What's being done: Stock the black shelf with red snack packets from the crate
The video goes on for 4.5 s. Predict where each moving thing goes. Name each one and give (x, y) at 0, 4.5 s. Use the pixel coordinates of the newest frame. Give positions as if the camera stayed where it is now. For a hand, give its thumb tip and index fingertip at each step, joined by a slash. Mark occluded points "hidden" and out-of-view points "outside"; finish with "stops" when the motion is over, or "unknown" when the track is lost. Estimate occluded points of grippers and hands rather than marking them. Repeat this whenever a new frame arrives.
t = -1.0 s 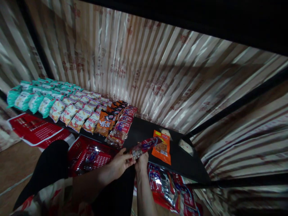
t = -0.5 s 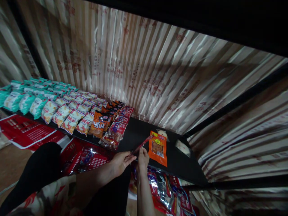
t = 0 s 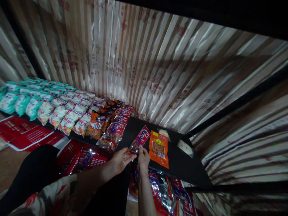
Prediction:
red snack packet: (139, 140) (136, 121)
right hand: (141, 147)/(138, 150) (137, 137)/(137, 134)

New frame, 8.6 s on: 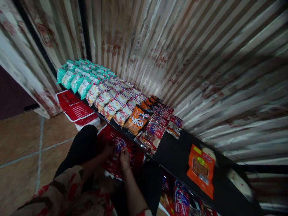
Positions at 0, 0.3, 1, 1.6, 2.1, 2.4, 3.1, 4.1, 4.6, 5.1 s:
red snack packet: (118, 150) (116, 150) (112, 149) (115, 152) (129, 156) (143, 157) (170, 159) (183, 153) (185, 146) (182, 137)
left hand: (115, 146)/(114, 144) (113, 147)/(110, 147) (109, 150)/(108, 149) (113, 160)/(113, 152) (128, 167)/(127, 158) (140, 168)/(140, 159) (164, 167)/(163, 160) (174, 156)/(171, 146) (177, 147)/(174, 138) (179, 145)/(177, 136)

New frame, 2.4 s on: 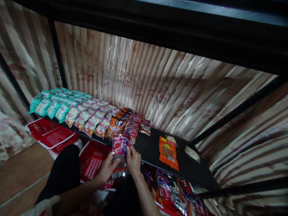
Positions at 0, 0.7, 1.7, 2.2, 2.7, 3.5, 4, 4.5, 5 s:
red snack packet: (121, 151) (141, 147) (151, 142) (152, 137) (150, 132) (147, 125) stops
left hand: (119, 159)/(119, 155) (138, 155)/(137, 151) (145, 147)/(143, 141) (147, 140)/(144, 135) (148, 138)/(146, 132) (146, 132)/(146, 130) stops
right hand: (128, 148)/(125, 151) (147, 146)/(144, 148) (154, 148)/(151, 149) (153, 145)/(156, 142) unknown

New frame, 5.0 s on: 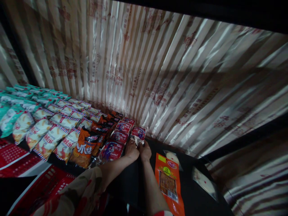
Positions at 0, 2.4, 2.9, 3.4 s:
red snack packet: (138, 136) (135, 144) (135, 144) (133, 148)
right hand: (142, 143)/(143, 141) (136, 157)/(136, 152) (136, 160)/(137, 154) (133, 176)/(132, 169)

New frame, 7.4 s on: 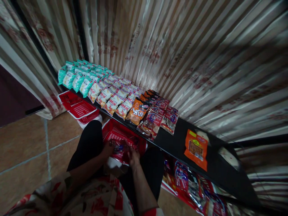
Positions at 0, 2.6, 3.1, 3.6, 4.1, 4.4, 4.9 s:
red snack packet: (121, 151) (112, 149) (115, 148) (131, 146) (153, 152) (164, 154) (175, 157)
right hand: (130, 146)/(130, 145) (120, 148)/(121, 144) (122, 151)/(117, 153) (138, 153)/(132, 156) (160, 158)/(152, 157) (172, 160)/(164, 162) (183, 162)/(176, 165)

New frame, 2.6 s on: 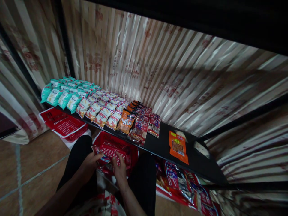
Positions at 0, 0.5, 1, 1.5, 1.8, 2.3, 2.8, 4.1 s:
red snack packet: (106, 161) (110, 158) (124, 154) (144, 155) (152, 155) (162, 157) (160, 152) (156, 136)
left hand: (107, 159)/(107, 158) (114, 152)/(114, 154) (126, 151)/(123, 151) (139, 159)/(138, 157) (143, 160)/(145, 160) (152, 166)/(157, 164) (153, 157)/(156, 155) (155, 143)/(154, 139)
right hand: (114, 158)/(115, 155) (116, 161)/(111, 164) (130, 159)/(126, 164) (149, 160)/(144, 161) (159, 159)/(154, 163) (168, 159)/(164, 164) (166, 160)/(164, 156) (162, 141)/(160, 138)

